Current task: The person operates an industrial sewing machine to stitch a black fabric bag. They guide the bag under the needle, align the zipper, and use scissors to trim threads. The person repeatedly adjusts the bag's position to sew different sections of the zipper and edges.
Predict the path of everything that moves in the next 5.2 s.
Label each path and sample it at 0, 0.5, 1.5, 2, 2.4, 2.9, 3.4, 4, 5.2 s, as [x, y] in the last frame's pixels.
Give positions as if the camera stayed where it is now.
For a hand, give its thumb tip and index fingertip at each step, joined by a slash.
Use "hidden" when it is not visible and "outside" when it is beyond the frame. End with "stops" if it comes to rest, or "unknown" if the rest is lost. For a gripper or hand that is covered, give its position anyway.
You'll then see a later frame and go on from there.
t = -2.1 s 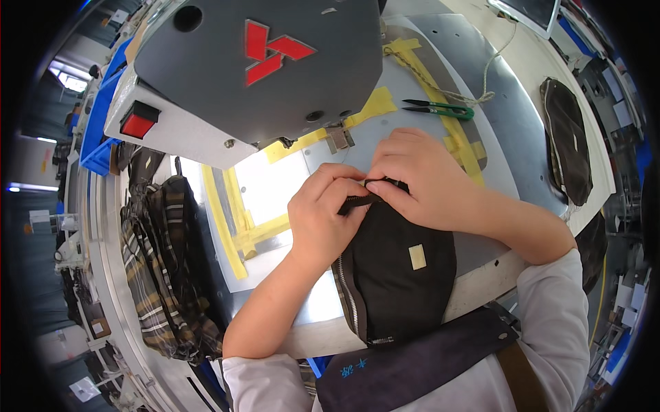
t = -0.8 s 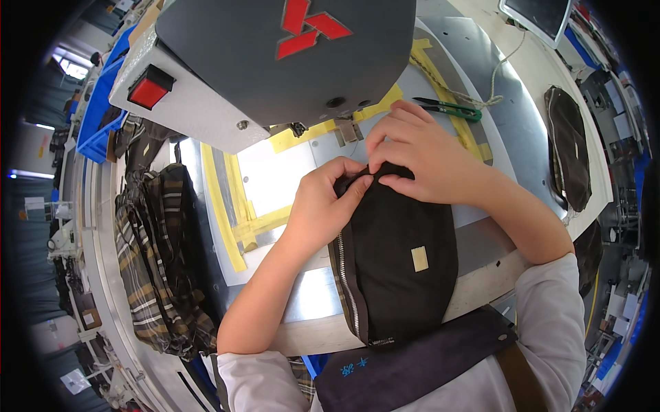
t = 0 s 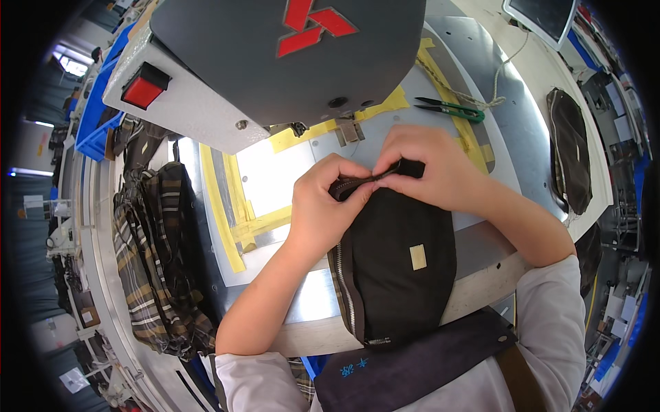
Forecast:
black zippered fabric bag: [395, 254] [390, 257] [390, 259] [392, 258] [391, 259] [389, 258] [391, 257] [395, 239] [394, 222]
left hand: [370, 187]/[362, 176] [362, 194]/[367, 181] [376, 201]/[362, 195] [367, 183]/[360, 182] [373, 188]/[364, 185] [372, 189]/[363, 186] [368, 191]/[361, 186] [337, 151]/[330, 154] [326, 161]/[348, 140]
right hand: [386, 183]/[388, 171] [395, 206]/[394, 199] [384, 190]/[384, 176] [384, 181]/[387, 170] [383, 181]/[387, 169] [380, 174]/[382, 171] [379, 177]/[382, 169] [365, 143]/[374, 137] [360, 128]/[365, 125]

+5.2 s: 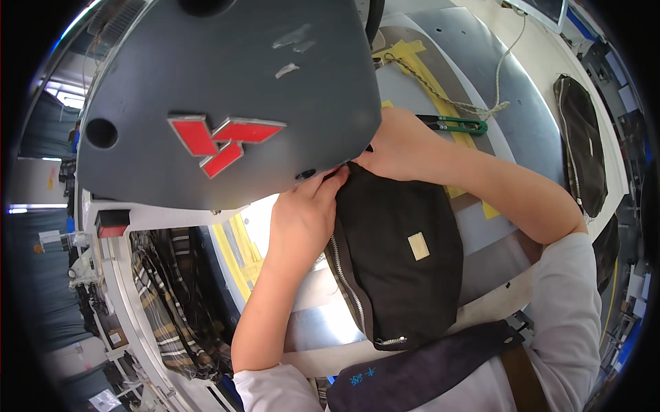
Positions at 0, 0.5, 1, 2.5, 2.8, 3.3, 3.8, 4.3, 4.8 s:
left hand: [323, 195]/[342, 171] [323, 202]/[342, 173] [352, 201]/[350, 168] [344, 206]/[343, 176] [342, 202]/[345, 175] [343, 203]/[344, 175] [342, 202]/[341, 175] [341, 198]/[336, 168] [345, 197]/[339, 165]
right hand: [354, 154]/[360, 148] [355, 150]/[363, 141] [351, 146]/[356, 139] [379, 176]/[374, 164] [378, 176]/[373, 165] [383, 180]/[377, 168] [380, 175]/[377, 165] [377, 166]/[375, 157] [379, 165]/[376, 156]

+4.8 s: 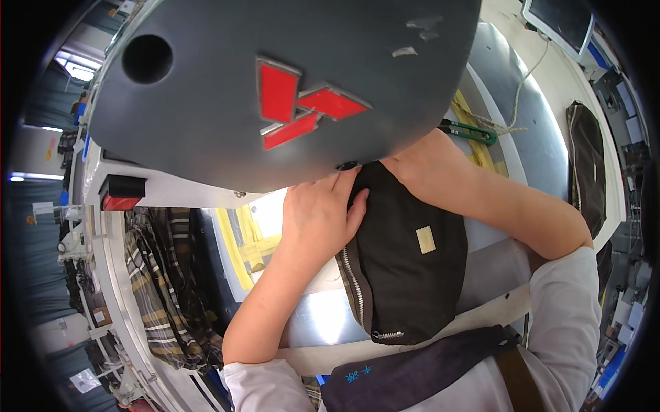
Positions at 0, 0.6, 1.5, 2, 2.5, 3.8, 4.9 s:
black zippered fabric bag: [403, 247] [402, 258] [401, 249] [402, 244] [419, 248] [407, 309] [407, 307]
green thread snips: [467, 131] [467, 131] [467, 131] [467, 131] [467, 131] [471, 143] [399, 191]
left hand: [358, 195]/[356, 162] [360, 208]/[367, 183] [360, 200]/[364, 175] [361, 195]/[365, 170] [380, 199]/[383, 171] [396, 260]/[392, 240] [392, 263]/[386, 257]
right hand: [396, 167]/[393, 158] [396, 177]/[383, 157] [394, 170]/[384, 154] [396, 165]/[386, 151] [413, 166]/[397, 149] [468, 148]/[467, 138] [400, 199]/[413, 182]

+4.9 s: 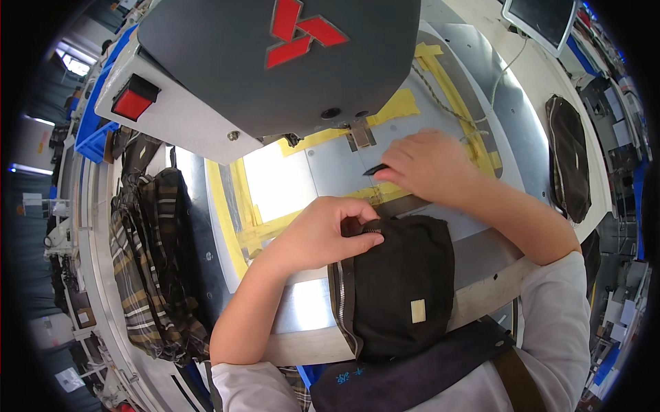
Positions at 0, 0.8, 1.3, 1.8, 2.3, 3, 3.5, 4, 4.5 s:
black zippered fabric bag: [394, 286] [402, 276] [402, 272] [401, 271] [401, 273] [391, 275] stops
green thread snips: [384, 168] [419, 134] stops
left hand: [378, 240]/[371, 235] [373, 211]/[367, 208] [372, 211]/[368, 202] [375, 212]/[363, 212] [374, 216]/[361, 209] [356, 215]/[357, 212] [362, 219]/[366, 208] [368, 219]/[369, 207] [380, 225]/[363, 219]
right hand: [385, 179]/[397, 163] [392, 190]/[392, 179] [385, 194]/[388, 192] [386, 198]/[388, 192] [387, 202]/[390, 193] [404, 229]/[404, 224] [402, 226]/[407, 226] [398, 223]/[400, 216] [385, 203]/[389, 200]

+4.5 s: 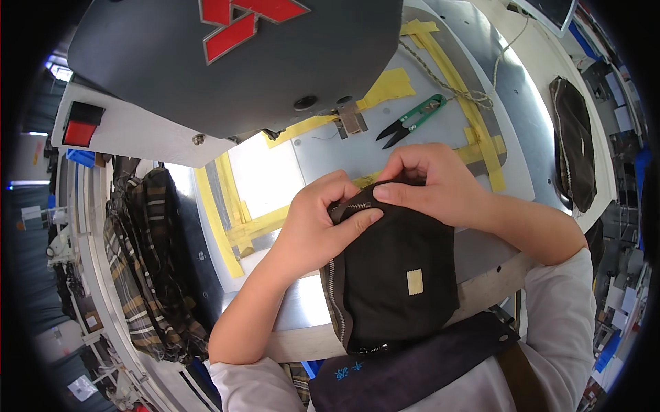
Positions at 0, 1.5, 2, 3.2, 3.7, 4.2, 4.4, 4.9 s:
left hand: [375, 218]/[356, 211] [367, 204]/[358, 208] [363, 211]/[360, 206] [354, 215]/[352, 217] [360, 218]/[351, 219] [373, 209]/[362, 201] [374, 209]/[362, 201] [374, 216]/[364, 209]
right hand: [379, 194]/[383, 190] [380, 187]/[382, 194] [380, 182]/[382, 189] [402, 226]/[405, 228] [403, 228]/[406, 231] [384, 187]/[386, 179] [384, 183]/[386, 179] [380, 191]/[384, 191]

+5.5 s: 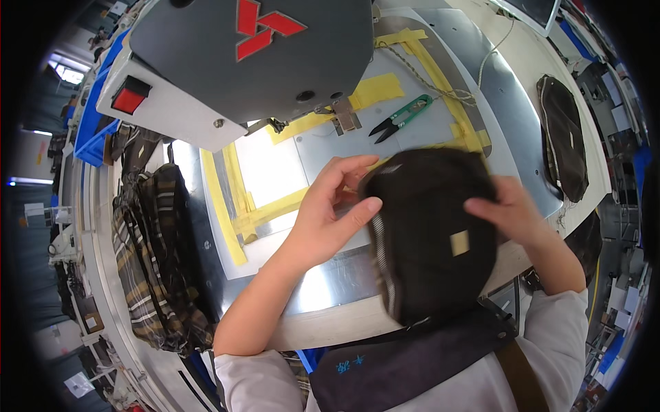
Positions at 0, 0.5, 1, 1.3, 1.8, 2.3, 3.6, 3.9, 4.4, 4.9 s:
green thread snips: [403, 116] [403, 116] [437, 105] [490, 102] stops
black zippered fabric bag: hidden hidden [92, 278] [223, 258] [385, 249] [385, 247] [364, 245] [365, 245] [364, 250] [367, 250]
left hand: [377, 197]/[373, 164] [211, 228]/[195, 200] [97, 315]/[94, 312] [183, 349]/[164, 311] [333, 194]/[313, 157] [359, 178]/[352, 162] [343, 172]/[339, 162] [337, 177]/[341, 166] [338, 184]/[343, 173] [346, 181]/[348, 170]
right hand: [476, 197]/[466, 177] [505, 123]/[497, 96] [450, 111]/[441, 99] [405, 253]/[370, 201] [358, 189]/[357, 181] [364, 180]/[360, 176] [366, 164]/[367, 157] [368, 168]/[364, 163] [369, 180]/[370, 171] [369, 177]/[368, 166]

